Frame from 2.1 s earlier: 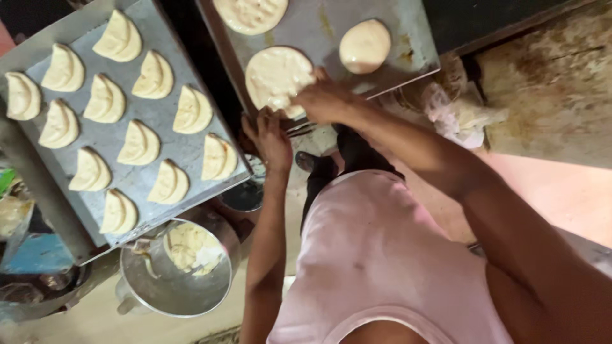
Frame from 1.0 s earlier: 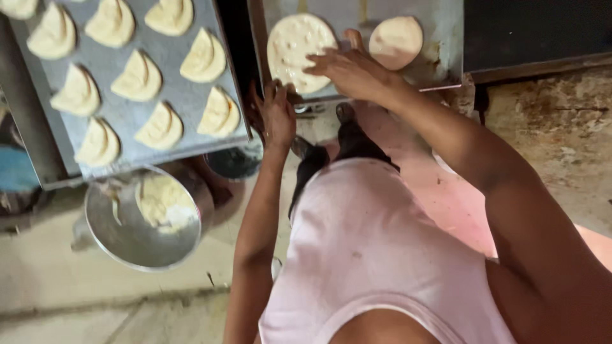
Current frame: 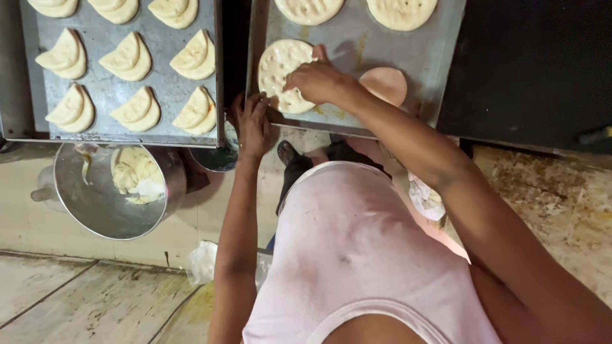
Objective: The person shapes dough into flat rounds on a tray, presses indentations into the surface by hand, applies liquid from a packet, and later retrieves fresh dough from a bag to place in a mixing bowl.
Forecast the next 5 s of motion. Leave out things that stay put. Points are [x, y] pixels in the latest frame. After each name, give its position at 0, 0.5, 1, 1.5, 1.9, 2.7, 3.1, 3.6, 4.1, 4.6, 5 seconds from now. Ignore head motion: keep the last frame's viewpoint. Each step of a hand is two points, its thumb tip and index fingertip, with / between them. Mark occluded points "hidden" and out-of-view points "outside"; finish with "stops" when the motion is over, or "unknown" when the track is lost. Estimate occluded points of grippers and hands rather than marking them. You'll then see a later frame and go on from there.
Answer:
left hand: [264, 121]/[269, 99] [262, 82]/[255, 44] [264, 73]/[252, 48] [364, 126]/[361, 106] [382, 152]/[374, 109] [365, 142]/[367, 120] [365, 142]/[371, 108] [361, 141]/[365, 110] [364, 142]/[362, 117] stops
right hand: [313, 84]/[289, 93] [351, 72]/[364, 35] [355, 97]/[357, 64] [359, 74]/[354, 44] [361, 92]/[355, 64] [357, 98]/[345, 89] [359, 55]/[354, 38] [390, 130]/[376, 105] [365, 95]/[365, 105] [357, 81]/[355, 82] [370, 64]/[360, 45]

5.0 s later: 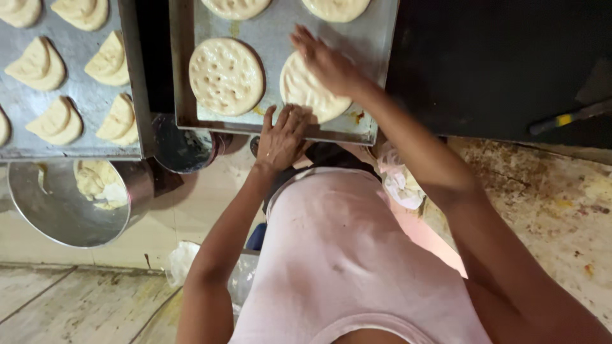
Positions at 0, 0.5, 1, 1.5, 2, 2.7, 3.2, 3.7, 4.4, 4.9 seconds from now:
left hand: [310, 139]/[307, 114] [307, 137]/[308, 109] [304, 139]/[311, 108] [319, 138]/[332, 115] [317, 136]/[330, 119] [304, 139]/[316, 122] [306, 138]/[319, 122] [309, 139]/[319, 120] [308, 141]/[317, 122] [292, 140]/[303, 114]
right hand: [306, 58]/[298, 37] [303, 58]/[314, 24] [319, 100]/[323, 101] [349, 80]/[350, 85] [356, 83]/[362, 87] [332, 71]/[328, 66] [339, 8]/outside [365, 43]/[370, 52] [312, 90]/[344, 50] [314, 34]/[294, 22]

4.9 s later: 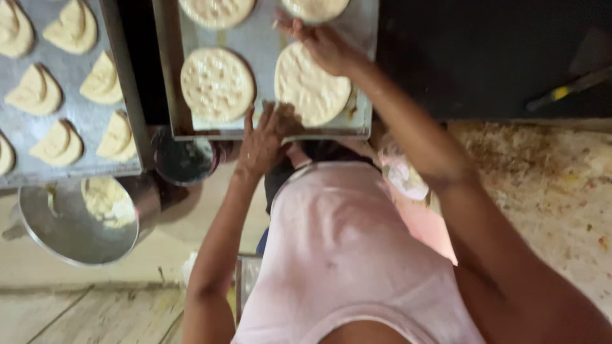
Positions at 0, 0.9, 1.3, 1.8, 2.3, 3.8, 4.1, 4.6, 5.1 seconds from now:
left hand: [288, 144]/[296, 118] [278, 139]/[297, 118] [280, 137]/[297, 118] [281, 139]/[297, 121] [280, 137]/[294, 116] [190, 105]/[172, 72] [185, 101]/[163, 72] [190, 102]/[168, 71] [193, 109]/[165, 76]
right hand: [297, 39]/[277, 30] [296, 57]/[282, 49] [333, 118]/[307, 104] [330, 87]/[298, 85] [299, 48]/[288, 35] outside [206, 84]/[196, 65] [298, 76]/[309, 39] [241, 23]/outside

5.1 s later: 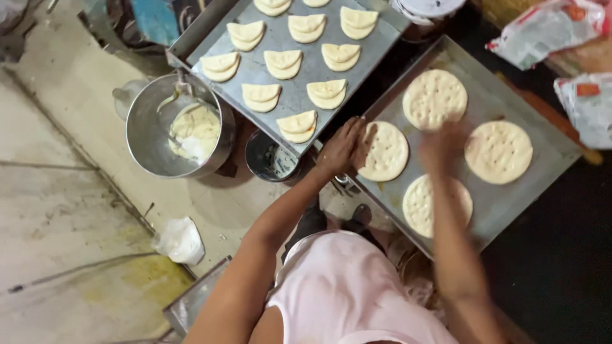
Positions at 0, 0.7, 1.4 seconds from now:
metal baking tray of dough rounds: [442, 153] [436, 159] [244, 162]
round piece of dough: [437, 205] [438, 210] [285, 217]
left hand: [351, 146]/[360, 116] [340, 143]/[349, 132] [141, 228]/[138, 205]
right hand: [424, 128]/[452, 114] [480, 233]/[501, 232] [390, 198]/[392, 191]

